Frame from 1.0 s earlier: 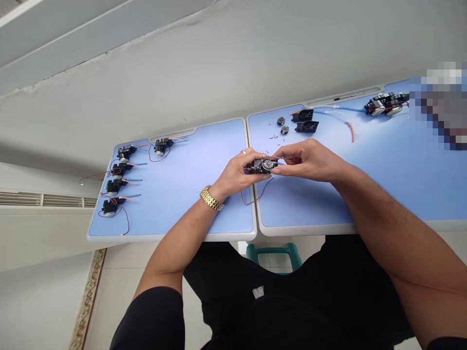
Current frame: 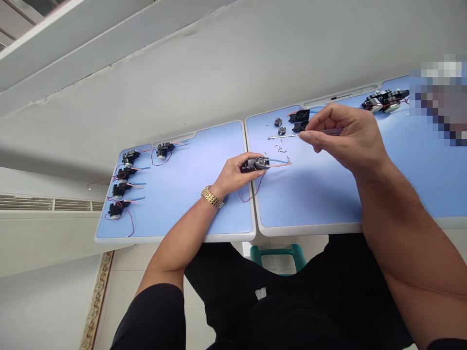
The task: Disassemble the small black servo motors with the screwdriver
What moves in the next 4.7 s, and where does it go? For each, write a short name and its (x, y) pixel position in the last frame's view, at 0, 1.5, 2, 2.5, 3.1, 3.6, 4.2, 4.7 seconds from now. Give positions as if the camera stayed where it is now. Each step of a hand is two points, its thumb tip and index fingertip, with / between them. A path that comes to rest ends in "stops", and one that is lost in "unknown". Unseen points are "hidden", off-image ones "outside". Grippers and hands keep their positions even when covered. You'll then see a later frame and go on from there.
thin screwdriver: (305, 134) (293, 146) stops
right hand: (291, 135)/(311, 137) (285, 144)/(295, 150) (287, 153)/(288, 153) (286, 150)/(287, 145) (291, 146)/(287, 143) (291, 149)/(289, 142) (292, 144)/(290, 143) (291, 150)/(287, 140)

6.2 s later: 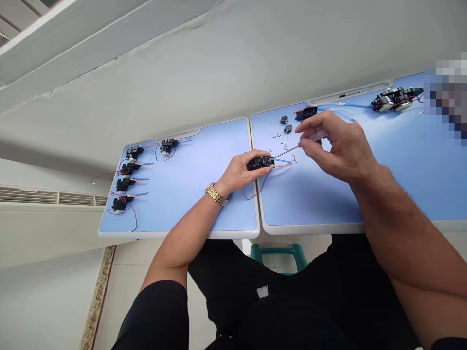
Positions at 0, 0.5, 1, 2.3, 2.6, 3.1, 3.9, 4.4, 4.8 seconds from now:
thin screwdriver: (299, 146) (299, 145) (299, 146) (285, 141) (285, 152) (277, 160) (274, 157) (272, 158) (294, 135)
right hand: (300, 143)/(297, 137) (297, 147)/(294, 134) (295, 143)/(298, 138) (284, 145)/(283, 137) (279, 161)/(282, 156) (272, 163)/(277, 167) (274, 162)/(276, 167) (275, 161)/(277, 167) (290, 137)/(290, 141)

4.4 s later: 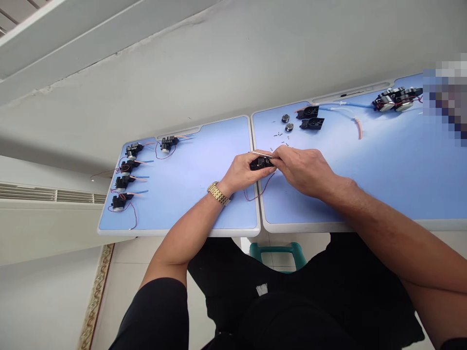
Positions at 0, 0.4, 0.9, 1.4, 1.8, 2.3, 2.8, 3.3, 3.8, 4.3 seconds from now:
thin screwdriver: (273, 157) (295, 133) (281, 120) (301, 126) (286, 147) (287, 148) (285, 156) (289, 151) (296, 139) (293, 151)
right hand: (276, 160)/(278, 166) (292, 135)/(291, 139) (278, 123)/(278, 125) (289, 128)/(289, 144) (278, 152)/(278, 156) (280, 153)/(278, 153) (273, 161)/(288, 168) (272, 161)/(292, 166) (276, 153)/(286, 156) (271, 169)/(284, 173)

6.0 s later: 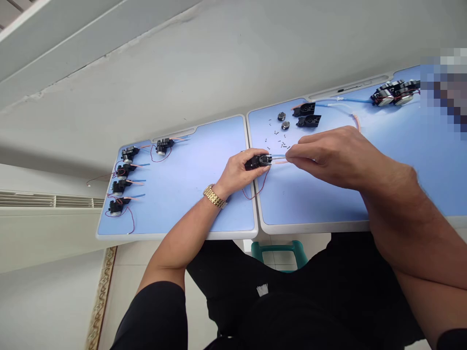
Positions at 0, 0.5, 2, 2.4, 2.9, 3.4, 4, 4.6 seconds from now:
black servo motor with red wire: (258, 161) (257, 161) (252, 157) (250, 153) (250, 152) (257, 161) (260, 166) (261, 169)
thin screwdriver: hidden (286, 158) (282, 156) (277, 154) (277, 153) (297, 146) (283, 166) (286, 175)
blue and orange flexible tube: (278, 159) (276, 159) (272, 153) (268, 147) (268, 146) (278, 156) (276, 162) (269, 169)
round metal rotor: (263, 159) (262, 159) (258, 153) (254, 149) (254, 149) (263, 159) (269, 163) (274, 166)
left hand: (270, 169)/(269, 156) (270, 168)/(268, 155) (263, 162)/(264, 148) (262, 156)/(259, 144) (263, 157)/(260, 143) (267, 167)/(268, 154) (270, 172)/(272, 162) (266, 175)/(272, 167)

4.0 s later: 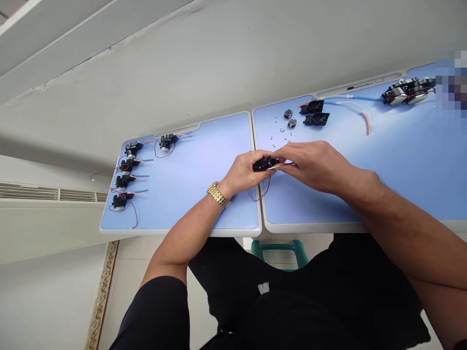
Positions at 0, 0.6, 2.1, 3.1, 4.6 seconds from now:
black servo motor with red wire: (265, 164) (265, 167) (268, 166) (260, 155) (262, 155)
thin screwdriver: (289, 164) (291, 173) (314, 128) (375, 98) (325, 158)
blue and orange flexible tube: (282, 160) (274, 168) (285, 176) (343, 93) (360, 109)
round metal rotor: (274, 161) (280, 164) (296, 128) stops
left hand: (275, 170)/(277, 160) (270, 174)/(277, 165) (272, 173)/(278, 164) (267, 164)/(270, 155) (268, 164)/(271, 155)
right hand: (280, 163)/(273, 164) (283, 169)/(284, 167) (300, 130)/(295, 125) (361, 112)/(355, 111) (321, 162)/(324, 165)

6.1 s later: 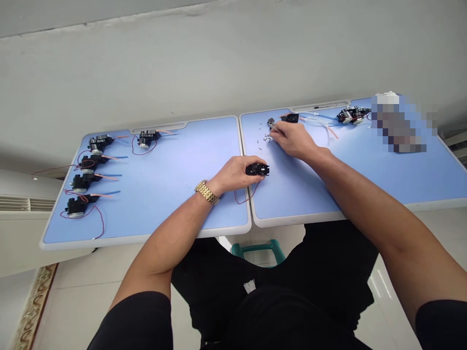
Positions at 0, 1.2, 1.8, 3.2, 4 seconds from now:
black servo motor with red wire: (257, 169) (251, 161) (252, 162) stops
thin screwdriver: (279, 132) (295, 146) (297, 144) (291, 150) (292, 151)
left hand: (260, 177)/(267, 169) (262, 169)/(261, 155) (260, 167)/(262, 156) (260, 169)/(263, 159) (260, 169)/(264, 160)
right hand: (274, 135)/(274, 140) (285, 142)/(294, 146) (291, 140)/(289, 149) (290, 151)/(279, 153) (289, 150)/(288, 149)

